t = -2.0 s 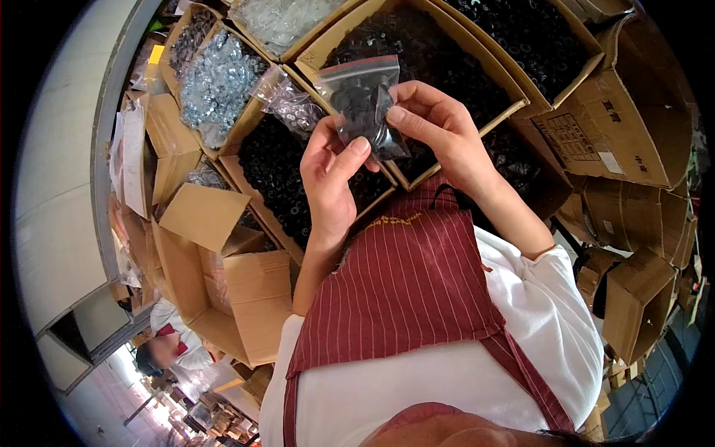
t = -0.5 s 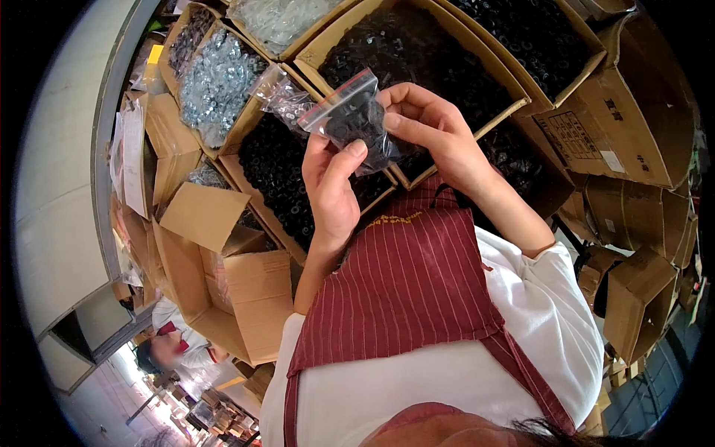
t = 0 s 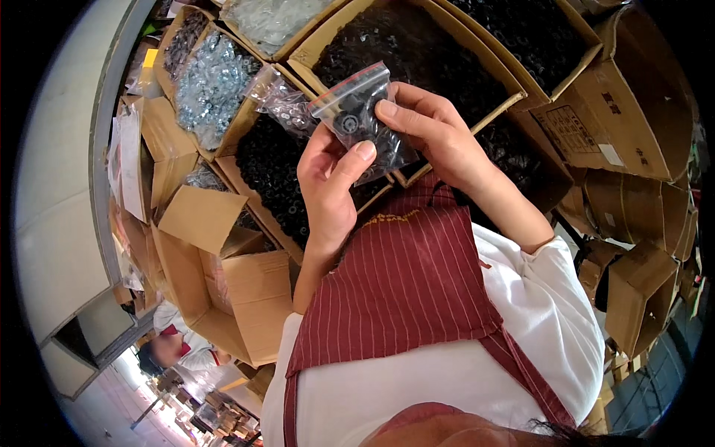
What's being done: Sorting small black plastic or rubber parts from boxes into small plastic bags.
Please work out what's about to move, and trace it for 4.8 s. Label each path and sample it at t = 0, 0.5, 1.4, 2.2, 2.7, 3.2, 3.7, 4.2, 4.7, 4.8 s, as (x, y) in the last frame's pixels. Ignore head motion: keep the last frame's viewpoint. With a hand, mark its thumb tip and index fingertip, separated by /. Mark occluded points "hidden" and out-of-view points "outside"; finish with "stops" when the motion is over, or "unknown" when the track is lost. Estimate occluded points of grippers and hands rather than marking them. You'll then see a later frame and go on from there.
zip bag full of black parts: (364, 121) (355, 125) (360, 129) (358, 124) (369, 129) (375, 136) (399, 129) hidden hidden hidden
left hand: (366, 144)/(358, 111) (346, 148)/(343, 112) (345, 139)/(345, 120) (350, 136)/(353, 123) (362, 140)/(358, 131) (371, 149)/(366, 138) (393, 155)/(382, 135) (186, 254)/(184, 254) (198, 252)/(194, 248) (189, 257)/(187, 252)
right hand: (384, 108)/(370, 113) (390, 111)/(367, 107) (382, 132)/(361, 102) (399, 143)/(377, 104) (394, 117)/(376, 109) (387, 131)/(368, 110) (386, 145)/(378, 115) (549, 114)/(550, 93) (492, 66)/(477, 48) (456, 72)/(435, 52)

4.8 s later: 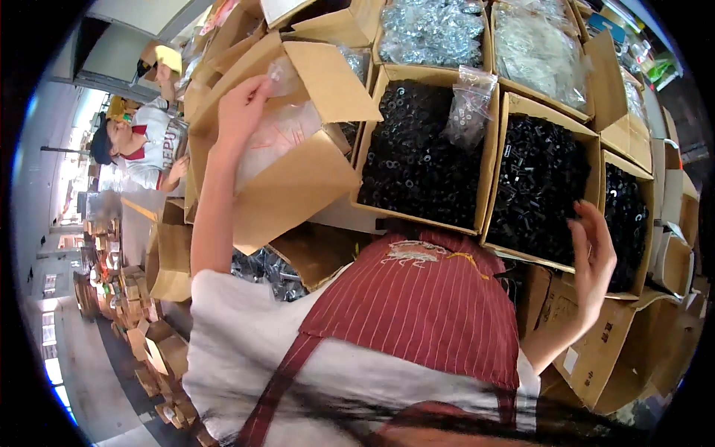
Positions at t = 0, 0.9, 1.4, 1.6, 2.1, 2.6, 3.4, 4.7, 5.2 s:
small clear zip bag: (281, 78) (414, 192) (416, 175) (415, 175) (424, 177) (432, 179) (414, 139) (395, 132) (400, 133)
left hand: (275, 90)/(275, 84) (400, 158)/(398, 160) (431, 186)/(408, 177) (440, 185)/(411, 170) (414, 181)/(421, 159) (424, 194)/(441, 169) (438, 148)/(430, 139) (419, 132)/(413, 114) (423, 135)/(418, 116)
right hand: (580, 227)/(584, 207) (443, 185)/(439, 182) (459, 174)/(444, 153) (452, 185)/(428, 171) (440, 223)/(412, 198) (439, 225)/(420, 205) (425, 216)/(437, 197) (476, 141)/(439, 151) (458, 181)/(436, 157)

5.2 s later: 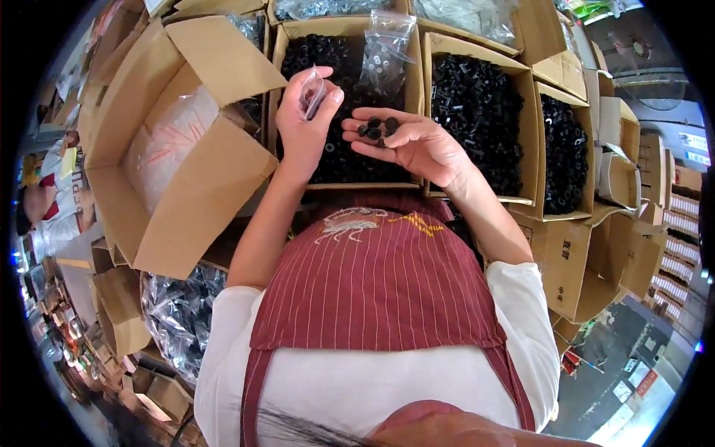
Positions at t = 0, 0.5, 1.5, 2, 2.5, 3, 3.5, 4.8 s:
small clear zip bag: (312, 96) (318, 98) (342, 110) (345, 107) (352, 106) (327, 113) (329, 119) (311, 116)
handful of black ring parts: (378, 131) (381, 130) (380, 92) (365, 108) (352, 124) (341, 138) (350, 150) (331, 130)
left hand: (339, 93)/(330, 73) (349, 104)/(332, 66) (357, 112)/(351, 97) (366, 119)/(360, 104) (372, 117)/(363, 97) (313, 73)/(346, 62) (278, 70)/(339, 46) (226, 74)/(273, 38)
right hand: (391, 137)/(359, 115) (392, 105)/(361, 112) (384, 56)/(368, 74) (333, 49)/(329, 84) (345, 45)/(332, 81) (382, 104)/(378, 101) (385, 158)/(359, 131) (364, 173)/(369, 148)

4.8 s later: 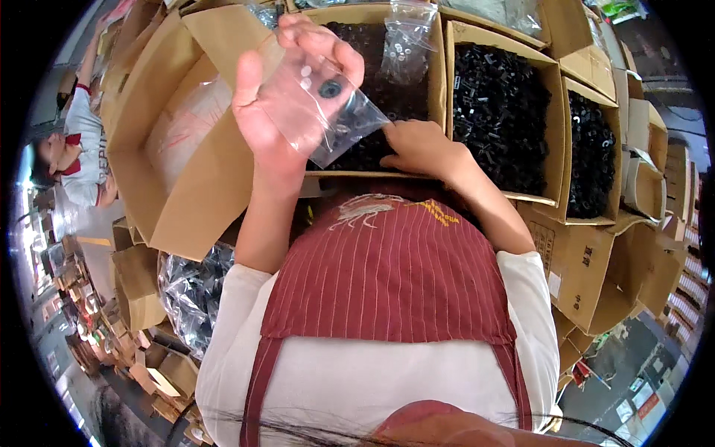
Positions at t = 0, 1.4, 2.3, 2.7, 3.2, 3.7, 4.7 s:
small clear zip bag: (322, 103) (385, 110) (392, 90) (377, 23) (363, 28) stops
handful of black ring parts: (342, 116) hidden (386, 119) hidden hidden hidden hidden
small clear zip bag: hidden hidden hidden hidden (216, 98) (192, 88) (254, 135)
left hand: (234, 63)/(281, 27) (414, 138)/(421, 93) (381, 73)/(390, 68) (241, 67)/(246, 53) (218, 113)/(205, 111) (173, 88)/(169, 87) (221, 149)/(215, 116)
right hand: (384, 163)/(390, 137) (419, 112)/(407, 85) (432, 78)/(427, 66) (391, 4)/(385, 2) (402, 12)/(393, 6) (400, 35)/outside (253, 102)/(248, 106)

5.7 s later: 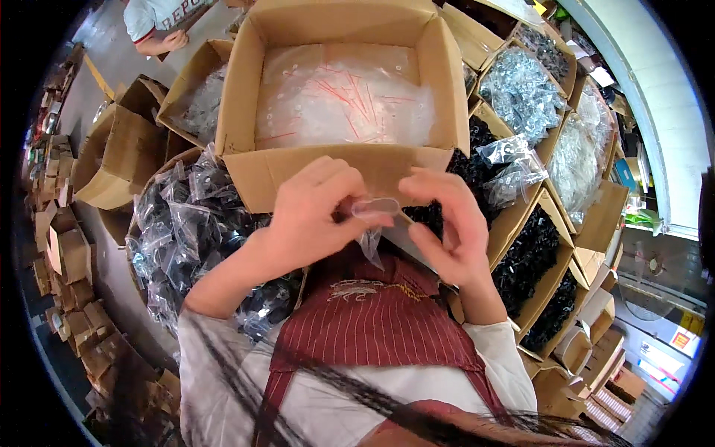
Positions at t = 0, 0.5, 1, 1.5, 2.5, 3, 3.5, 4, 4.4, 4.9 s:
small clear zip bag: (373, 223) (406, 188) (433, 196) (435, 210) (476, 183) (480, 175) (481, 176) (473, 181) stops
handful of black ring parts: hidden hidden hidden hidden (472, 230) (500, 231) (501, 231) (508, 231) stops
left hand: (375, 213)/(360, 198) (430, 226)/(455, 203) (465, 233)/(484, 221) (429, 213)/(438, 201) (484, 204)/(485, 198) (491, 194)/(489, 189) (490, 197)/(490, 190) (479, 199)/(482, 188) (478, 199)/(483, 187) (470, 206)/(480, 191)
right hand: (419, 221)/(407, 191) (465, 269)/(446, 244) (464, 276)/(457, 257) (467, 201)/(471, 189) (487, 217)/(470, 202) (523, 227)/(501, 197) (516, 232)/(499, 196) (521, 242)/(510, 195) (519, 247)/(512, 194) (516, 224)/(513, 192)

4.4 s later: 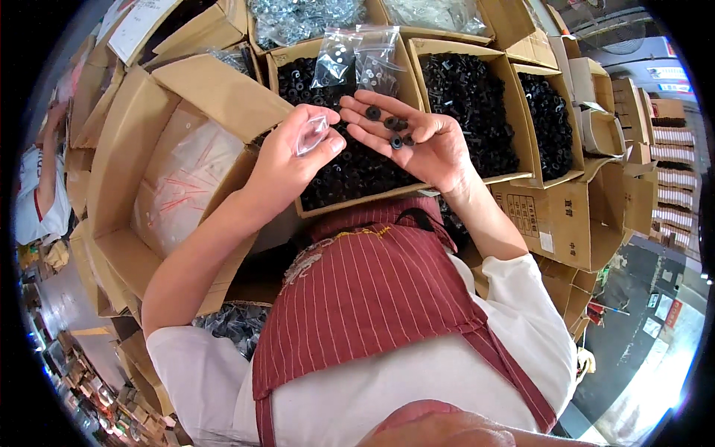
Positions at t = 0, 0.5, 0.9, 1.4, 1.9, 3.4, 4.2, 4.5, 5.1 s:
small clear zip bag: (312, 135) (316, 139) (321, 147) (313, 136) (307, 147) (344, 67) (367, 66) stops
handful of black ring parts: (394, 127) (393, 124) (342, 115) (309, 113) hidden hidden hidden hidden hidden
small clear zip bag: hidden hidden hidden hidden hidden (151, 152) (333, 152) (315, 165) (319, 136)
left hand: (336, 140)/(335, 120) (339, 152)/(337, 126) (351, 157)/(342, 132) (351, 148)/(327, 91) (347, 151)/(351, 117) (153, 157)/(148, 148) (303, 116)/(303, 116) (306, 120)/(286, 135) (328, 143)/(318, 120)
right hand: (422, 132)/(362, 94) (395, 115)/(362, 91) (331, 46)/(338, 115) (310, 49)/(298, 111) (350, 130)/(337, 128) (368, 73)/(364, 40) (345, 133)/(336, 123) (340, 159)/(331, 151) (377, 158)/(343, 134)

